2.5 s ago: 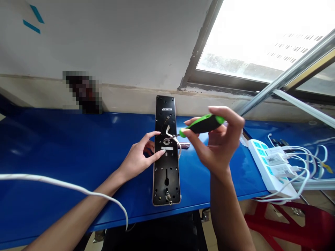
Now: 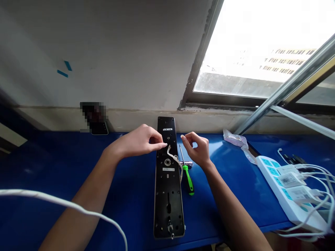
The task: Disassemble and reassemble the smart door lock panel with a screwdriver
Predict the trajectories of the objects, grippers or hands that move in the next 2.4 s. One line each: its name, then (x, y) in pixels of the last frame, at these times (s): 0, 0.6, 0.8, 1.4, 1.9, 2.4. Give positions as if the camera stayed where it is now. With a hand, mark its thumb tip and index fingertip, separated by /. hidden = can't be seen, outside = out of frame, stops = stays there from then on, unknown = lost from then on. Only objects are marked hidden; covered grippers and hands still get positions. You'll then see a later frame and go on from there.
left hand: (168, 144)/(161, 150) (161, 148)/(160, 149) stops
right hand: (183, 136)/(185, 142) (180, 145)/(186, 153) (179, 146)/(185, 154) stops

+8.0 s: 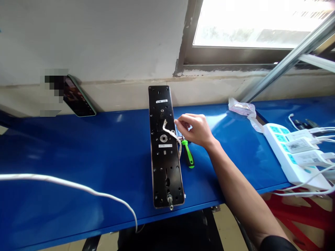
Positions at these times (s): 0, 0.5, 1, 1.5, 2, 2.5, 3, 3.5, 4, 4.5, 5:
green and black screwdriver: (186, 146) (186, 146) (186, 146) (184, 146) (194, 112) (216, 46) (188, 58) (181, 66) (184, 67) stops
right hand: (176, 122)/(182, 130) (177, 121)/(183, 129) (180, 135)/(193, 137) (179, 149)/(189, 144) (191, 114)/(196, 111) (209, 40)/(227, 8) (178, 62)/(185, 31) (172, 74)/(174, 39) (167, 65)/(178, 56) (168, 65)/(178, 53) (175, 64)/(173, 43)

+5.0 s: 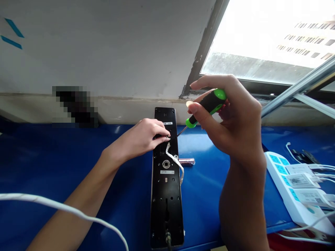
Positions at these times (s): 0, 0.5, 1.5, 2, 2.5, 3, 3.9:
green and black screwdriver: (202, 110) (205, 113) (205, 115) (207, 115) stops
right hand: (193, 108)/(193, 91) (188, 109)/(199, 107) (196, 117)/(192, 104) (198, 111)/(194, 103) (194, 112)/(197, 107) (196, 114)/(196, 104) (201, 119)/(199, 95)

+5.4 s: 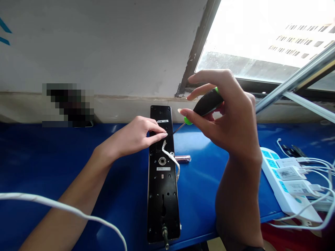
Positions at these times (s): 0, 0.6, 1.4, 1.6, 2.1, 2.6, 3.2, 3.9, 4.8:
green and black screwdriver: (202, 109) (199, 109) (230, 120) (227, 145) (249, 148) (253, 149) (219, 134) (197, 137) (201, 145)
left hand: (167, 135)/(168, 137) (167, 138)/(168, 136) (183, 153)/(179, 156) (189, 165)/(185, 168) (194, 160)/(197, 165) (199, 161)/(204, 161) (160, 154)/(164, 144) (168, 164)/(175, 153) (166, 165)/(171, 159)
right hand: (191, 112)/(189, 84) (197, 116)/(187, 91) (222, 127)/(218, 101) (222, 148)/(217, 134) (246, 150)/(242, 139) (250, 151)/(244, 139) (211, 140)/(206, 121) (190, 138)/(186, 124) (195, 148)/(182, 132)

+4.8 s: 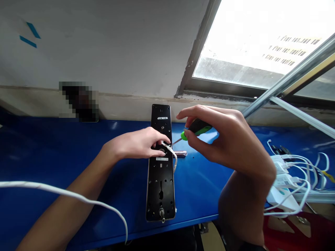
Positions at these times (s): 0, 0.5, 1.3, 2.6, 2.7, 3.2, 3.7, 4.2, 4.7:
green and black screwdriver: (192, 131) (191, 128) (192, 124) (191, 123) (191, 123) (194, 121) stops
left hand: (164, 154)/(169, 150) (166, 156)/(162, 148) (166, 154)/(163, 146) (166, 154)/(165, 148) (166, 153)/(165, 148) (170, 149)/(167, 145) (168, 141)/(171, 145) stops
right hand: (187, 133)/(178, 121) (183, 129)/(176, 114) (186, 130)/(178, 108) (185, 131)/(176, 106) (184, 129)/(179, 107) (192, 129)/(183, 103) (194, 131)/(184, 107) (194, 132)/(182, 108) (197, 131)/(185, 107)

